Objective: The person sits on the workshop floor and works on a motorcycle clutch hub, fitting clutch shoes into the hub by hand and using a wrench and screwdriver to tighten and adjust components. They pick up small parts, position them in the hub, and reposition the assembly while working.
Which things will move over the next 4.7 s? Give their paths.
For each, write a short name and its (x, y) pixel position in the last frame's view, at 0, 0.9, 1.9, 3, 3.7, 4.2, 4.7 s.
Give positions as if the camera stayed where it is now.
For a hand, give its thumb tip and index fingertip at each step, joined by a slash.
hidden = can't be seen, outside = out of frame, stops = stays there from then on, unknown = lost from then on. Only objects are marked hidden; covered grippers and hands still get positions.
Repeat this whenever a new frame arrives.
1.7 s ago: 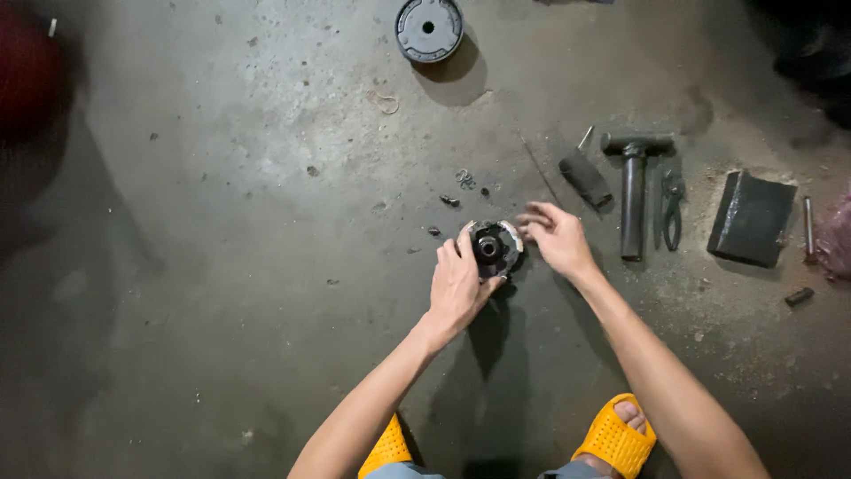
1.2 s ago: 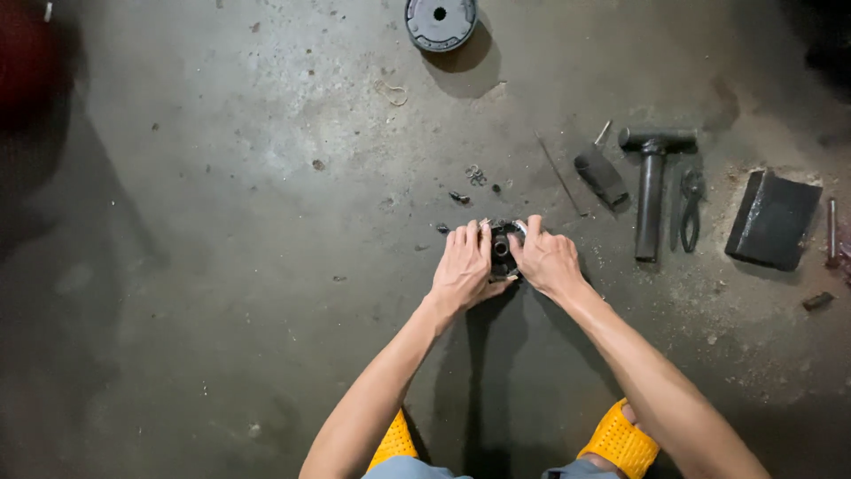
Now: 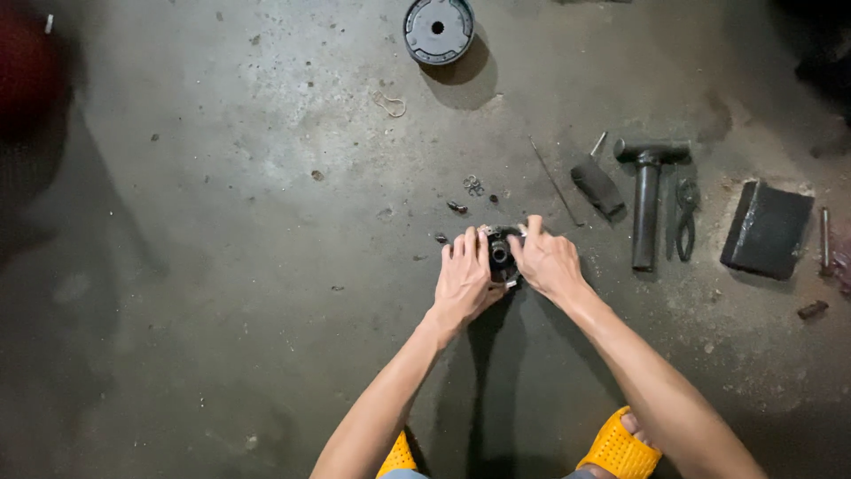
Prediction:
round clutch hub with shoes: (500, 255) (500, 254) (498, 251) (494, 238) (494, 249) (494, 249) (485, 244)
left hand: (506, 289)/(481, 233) (506, 290)/(477, 235) (500, 286)/(475, 232) (482, 277)/(476, 217) (462, 192)/(457, 179) (463, 208)/(453, 206) (468, 259)/(465, 253)
right hand: (510, 240)/(529, 229) (515, 243)/(512, 231) (543, 243)/(542, 214) (523, 236)/(518, 217) (477, 191)/(485, 186) (489, 221)/(494, 216) (487, 219)/(489, 214)

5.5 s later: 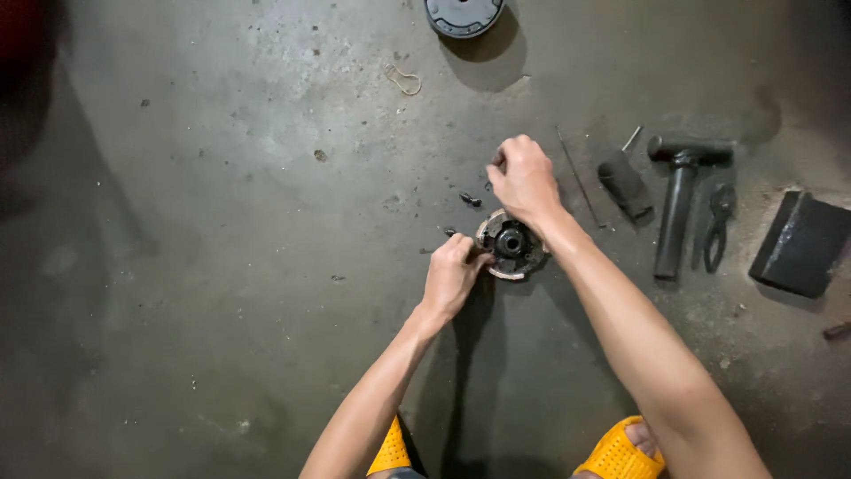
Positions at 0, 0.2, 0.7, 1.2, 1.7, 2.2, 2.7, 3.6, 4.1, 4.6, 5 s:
dark metal pliers: (718, 225) (718, 225) (718, 225) (718, 225) (718, 225) (735, 206) (843, 181) (536, 253) (540, 252) (567, 238) (557, 238)
small dark retaining clip: hidden hidden (498, 182) (498, 182) (503, 176) (509, 171) (498, 195) (516, 227) (522, 235) (527, 239) (529, 237)
left hand: (494, 259)/(474, 258) (494, 258)/(475, 254) (452, 255)/(452, 235) (469, 212)/(459, 203) (493, 191)/(484, 183) (510, 178)/(511, 173) (494, 204)/(494, 193) (516, 231)/(517, 228) (523, 239)/(523, 239) stops
right hand: (493, 171)/(502, 167) (536, 199)/(544, 192) (539, 259)/(539, 255) (544, 261)/(543, 259) (604, 240)/(612, 229) (717, 191)/(742, 189) (758, 173)/(740, 177) (531, 262)/(532, 293) (544, 260)/(539, 294) (530, 250)/(533, 264) (550, 240)/(543, 254)

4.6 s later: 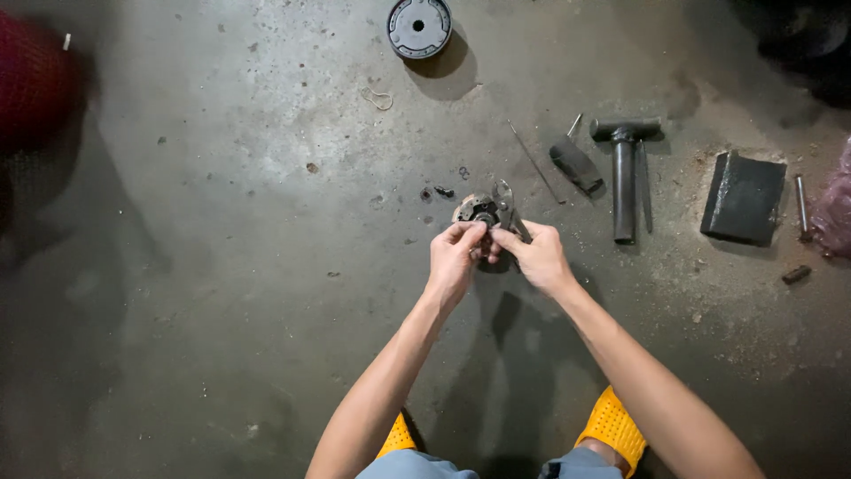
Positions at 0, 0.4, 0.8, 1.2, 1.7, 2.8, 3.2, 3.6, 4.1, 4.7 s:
dark metal pliers: (513, 217) (512, 225) (523, 246) (527, 240) (523, 228) (524, 225) (524, 223) (522, 221) (516, 172) (570, 147)
left hand: (484, 227)/(484, 228) (489, 230)/(489, 227) (488, 199)/(485, 202) (491, 201)/(487, 201) (489, 220)/(491, 207) (494, 225)/(496, 212) (493, 225)/(494, 213) (492, 225)/(495, 213) (504, 261)/(477, 208) (477, 206)/(472, 185)
right hand: (486, 232)/(490, 245) (507, 229)/(504, 242) (532, 240)/(513, 249) (537, 241)/(522, 239) (530, 216)/(525, 227) (521, 211)/(526, 229) (519, 213)/(526, 230) (521, 213)/(528, 233) (517, 172)/(515, 175) (550, 156)/(568, 135)

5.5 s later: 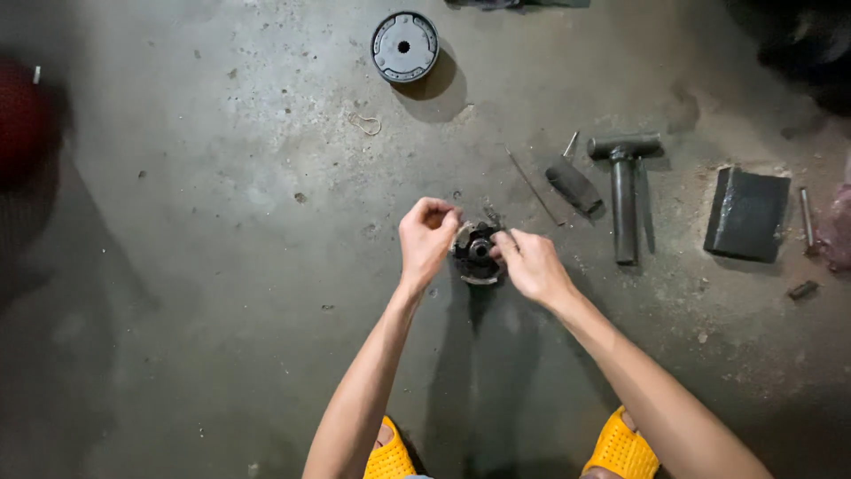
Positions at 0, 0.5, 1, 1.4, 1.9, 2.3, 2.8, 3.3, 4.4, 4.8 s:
dark metal pliers: (503, 233) (472, 259) (475, 260) (484, 260) (496, 263) (502, 273) (511, 221) (492, 230) (522, 253) (515, 258)
small dark retaining clip: (456, 213) (448, 238) (456, 255) (461, 251) (480, 263) hidden hidden hidden hidden hidden
left hand: (456, 217)/(453, 210) (446, 241)/(444, 234) (456, 250)/(454, 248) (461, 249)/(459, 247) (479, 263)/(479, 254) (459, 263)/(452, 258) (449, 250)/(444, 253) (467, 261)/(457, 264) (481, 227)/(475, 231) (479, 248)/(480, 236)
right hand: (498, 235)/(499, 256) (467, 262)/(478, 289) (473, 260)/(482, 294) (480, 261)/(484, 281) (482, 261)/(488, 270) (495, 270)/(490, 287) (491, 238)/(497, 223) (490, 240)/(490, 226) (532, 243)/(518, 257) (518, 246)/(519, 246)

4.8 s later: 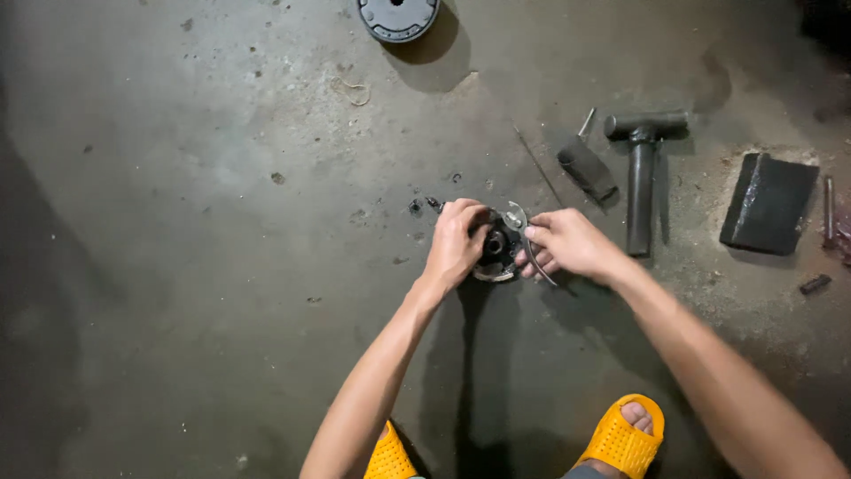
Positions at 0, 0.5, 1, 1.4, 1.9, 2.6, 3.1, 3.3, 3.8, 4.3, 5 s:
dark metal pliers: (528, 239) (529, 242) (532, 234) (528, 231) (506, 219) (544, 183) (524, 187) (496, 205) (484, 222) (484, 226) (509, 208)
small dark retaining clip: (456, 177) (456, 177) (456, 177) (456, 177) (456, 177) (461, 168) (463, 165) (451, 182) (464, 220) (470, 228) (487, 227)
left hand: (489, 228)/(490, 214) (491, 229)/(495, 215) (493, 231)/(495, 218) (491, 229)/(495, 218) (496, 283)/(478, 222) (449, 176)/(453, 176) (459, 170)/(462, 161) (447, 189)/(446, 169) (463, 210)/(462, 207) (467, 213)/(466, 213) (489, 225)/(484, 213)
right hand: (534, 228)/(532, 225) (530, 223)/(525, 235) (524, 221)/(530, 240) (524, 219)/(532, 240) (500, 220)/(509, 244) (526, 197)/(518, 192) (516, 196)/(507, 221) (491, 212)/(484, 235) (480, 229)/(488, 263) (485, 223)/(487, 258) (492, 219)/(497, 223)

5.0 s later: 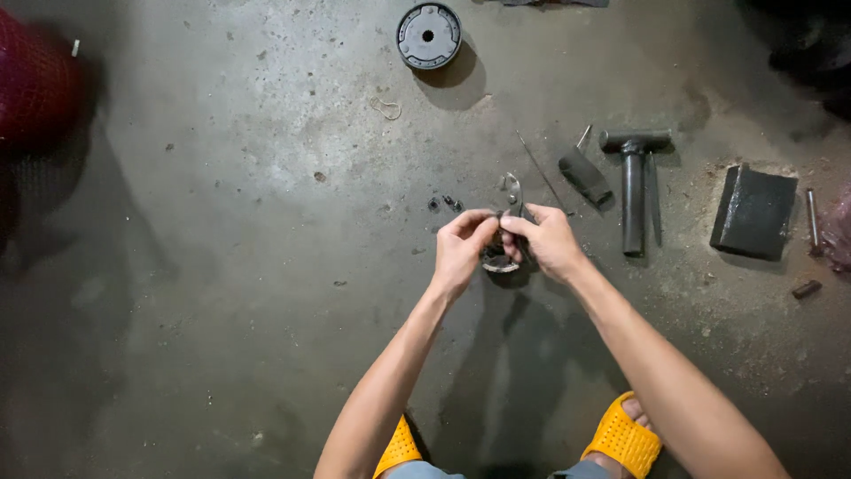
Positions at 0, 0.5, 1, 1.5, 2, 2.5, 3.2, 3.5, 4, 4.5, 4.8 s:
dark metal pliers: (517, 210) (532, 261) (560, 199) (555, 223) (554, 241) (549, 245) (545, 240) stops
left hand: (500, 224)/(496, 215) (486, 238)/(484, 232) (490, 237)/(487, 235) (505, 206)/(501, 210) (510, 227)/(508, 213) (509, 224)/(510, 213) (514, 231)/(511, 219) (511, 232)/(511, 222) stops
right hand: (503, 220)/(508, 224) (527, 256)/(524, 270) (544, 209)/(553, 223) (551, 227)/(547, 243) (552, 229)/(547, 238) (553, 227)/(548, 234) (542, 225)/(548, 247) stops

